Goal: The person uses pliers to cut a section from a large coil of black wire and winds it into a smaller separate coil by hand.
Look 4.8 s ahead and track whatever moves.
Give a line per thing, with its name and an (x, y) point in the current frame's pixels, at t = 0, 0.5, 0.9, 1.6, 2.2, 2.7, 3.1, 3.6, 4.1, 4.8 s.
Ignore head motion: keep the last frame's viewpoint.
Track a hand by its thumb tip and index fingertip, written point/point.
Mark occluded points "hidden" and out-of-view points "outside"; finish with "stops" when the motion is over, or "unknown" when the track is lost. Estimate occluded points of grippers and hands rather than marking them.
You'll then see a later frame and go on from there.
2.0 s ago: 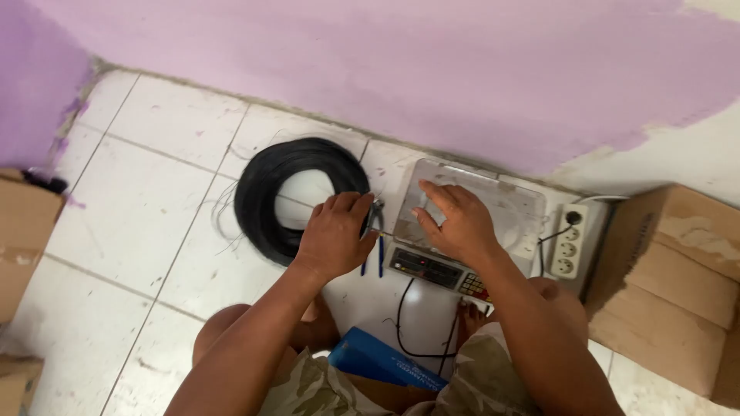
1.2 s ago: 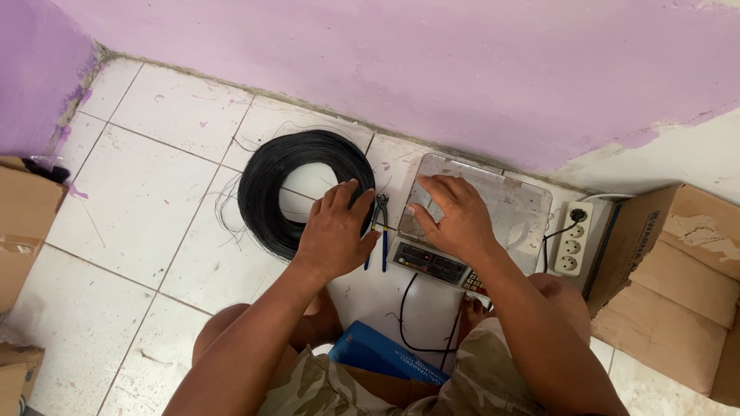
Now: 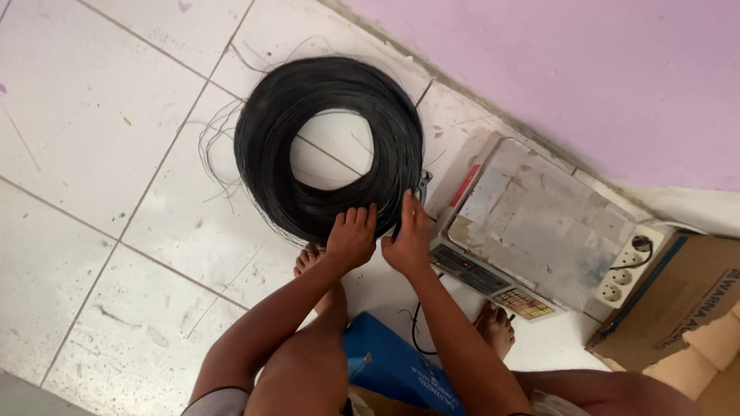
left hand: (371, 236)/(375, 205) (365, 227)/(363, 219) (376, 232)/(366, 221) (364, 230)/(353, 221) (352, 236)/(341, 235) (364, 252)/(361, 209) (343, 210)/(334, 222) (291, 202)/(286, 206) (310, 195)/(301, 206) (304, 223)/(297, 221)
right hand: (391, 233)/(409, 190) (382, 221)/(418, 193) (394, 223)/(382, 187) (375, 209)/(387, 212) (372, 213)/(381, 207) (391, 213)/(384, 204) (375, 225)/(362, 202) (351, 224)/(357, 213) (347, 233)/(362, 212) (371, 223)/(377, 212)

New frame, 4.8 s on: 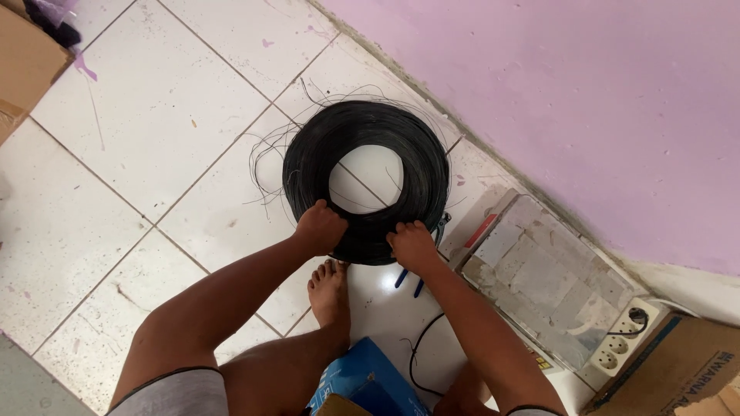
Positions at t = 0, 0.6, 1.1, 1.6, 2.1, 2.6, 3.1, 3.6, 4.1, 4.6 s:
left hand: (331, 241)/(326, 238) (351, 247)/(340, 235) (351, 251)/(357, 225) (342, 239)/(348, 233) (359, 261)/(354, 241) (346, 250)/(329, 245) (359, 236)/(350, 228) (359, 242)/(344, 235) (361, 260)/(346, 247) (427, 226)/(410, 219)
right hand: (388, 253)/(396, 244) (398, 250)/(397, 240) (391, 254)/(391, 237) (388, 254)/(390, 244) (379, 268)/(389, 247) (379, 255)/(399, 257) (438, 231)/(476, 197) (428, 185)/(427, 188) (439, 164)/(438, 188) (447, 189)/(440, 223)

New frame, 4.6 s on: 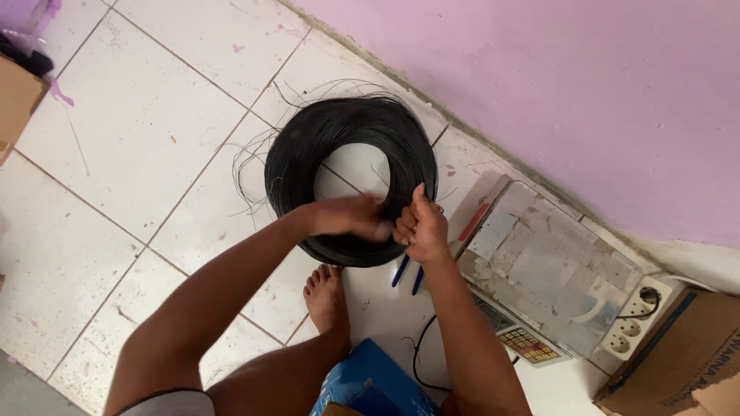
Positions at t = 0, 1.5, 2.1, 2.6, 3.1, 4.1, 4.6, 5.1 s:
blue-handled cutting pliers: (415, 258) (418, 250) (422, 278) (431, 180) (425, 167) (432, 177) (425, 180) (433, 185)
small bundle of black wire loops: (358, 173) (364, 170) (355, 167) (351, 174) (349, 178) (351, 186) (348, 184) (349, 178)
left hand: (398, 232)/(388, 223) (429, 170)/(409, 167) (402, 185)/(404, 202) (417, 199)/(413, 215) (353, 218)/(323, 197) (342, 253)/(324, 256) (320, 111)/(346, 122) (376, 100)/(374, 101)
right hand: (428, 185)/(424, 222) (397, 253)/(430, 238) (406, 274)/(420, 277) (409, 181)/(425, 170) (410, 161)/(417, 159) (418, 178)/(450, 153) (418, 186)/(421, 174) (416, 193)/(428, 172)

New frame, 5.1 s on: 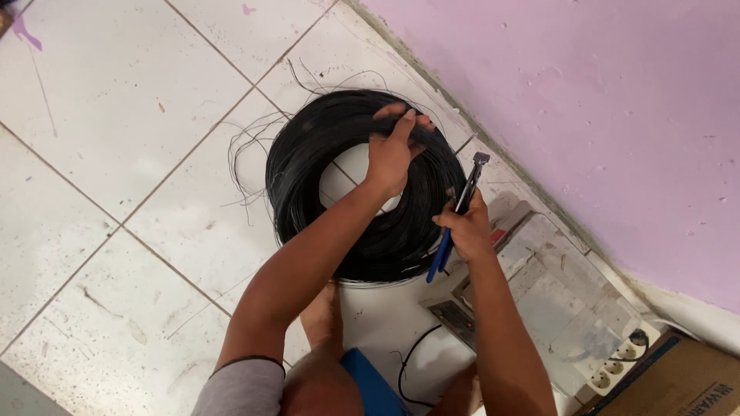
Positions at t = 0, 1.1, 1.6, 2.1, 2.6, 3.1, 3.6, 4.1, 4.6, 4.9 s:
blue-handled cutting pliers: (458, 215) (435, 280) (462, 271) (449, 273) (476, 212) (428, 284) (449, 262) (413, 245) (454, 245) (469, 254)
small bundle of black wire loops: (364, 191) (354, 203) (353, 192) (353, 217) (348, 207) (354, 205) (324, 204) (341, 195) (357, 190) (368, 195)
left hand: (411, 110)/(407, 110) (371, 174)/(390, 201) (370, 156)/(386, 195) (365, 168)/(384, 211) (363, 170)/(383, 205) (372, 189)/(394, 195) (338, 209)/(346, 238) (416, 245)/(396, 239) (456, 230)/(452, 252) (456, 234)/(453, 248)
right hand: (433, 216)/(451, 195) (407, 271)/(440, 245) (423, 273)/(452, 280) (435, 271)/(451, 258) (459, 183)/(473, 194) (400, 287)/(403, 282) (424, 244)/(436, 230) (412, 222)/(408, 218) (451, 220)/(455, 218) (461, 227)/(463, 220)

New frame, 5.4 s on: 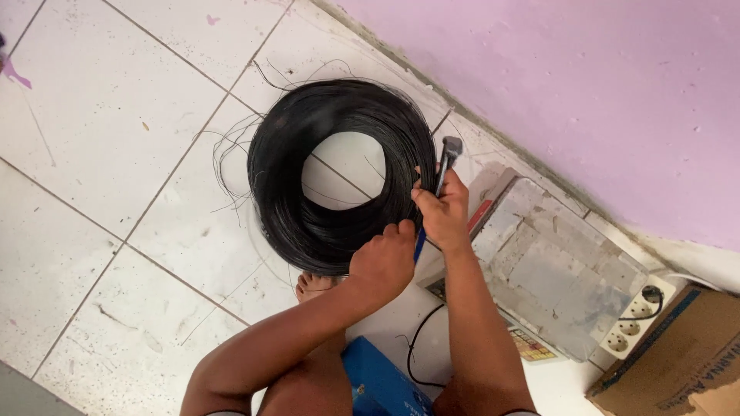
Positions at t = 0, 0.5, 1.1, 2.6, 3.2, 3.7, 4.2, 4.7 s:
blue-handled cutting pliers: (437, 196) (416, 194) (435, 217) (364, 280) (336, 270) (336, 273) (353, 279) (372, 277)
small bundle of black wire loops: (340, 183) (327, 170) (295, 152) (346, 126) (304, 108) (298, 121) (302, 133) (309, 131)
left hand: (406, 239)/(402, 240) (388, 230)/(382, 232) (336, 193)/(327, 199) (342, 81)/(327, 113) (316, 42)/(312, 69) (307, 31)/(315, 68) (323, 43)/(331, 66) (344, 51)/(332, 77)
right hand: (415, 189)/(420, 173) (399, 175)/(400, 166) (420, 219)/(432, 177) (358, 277)/(356, 232) (338, 285)/(323, 230) (340, 285)/(325, 237) (352, 286)/(332, 259) (367, 282)/(348, 268)

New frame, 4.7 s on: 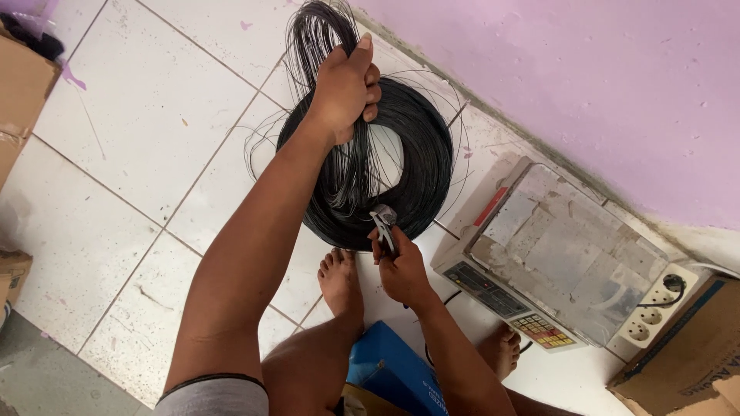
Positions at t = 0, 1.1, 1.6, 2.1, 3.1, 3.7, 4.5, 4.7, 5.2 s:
blue-handled cutting pliers: (392, 250) (418, 215) (442, 186) (424, 188) (465, 192) (450, 205) stops
small bundle of black wire loops: (338, 110) (298, 90) (348, 150) (343, 165) (351, 163) (352, 159) (355, 162) stops
left hand: (369, 37)/(358, 61) (279, 116)/(290, 146) (375, 213)/(358, 212) (363, 245)/(350, 243) (376, 231)/(376, 224) (391, 238)/(379, 227) (381, 230)/(378, 225) (382, 226)/(380, 219) (374, 234)/(372, 227)
right hand: (387, 255)/(370, 241) (412, 211)/(410, 187) (432, 178)/(447, 156) (417, 191)/(445, 156) (457, 178)/(486, 170) (450, 186)/(465, 193) (455, 194)/(476, 189) (399, 213)/(409, 191) (382, 215)/(383, 212)

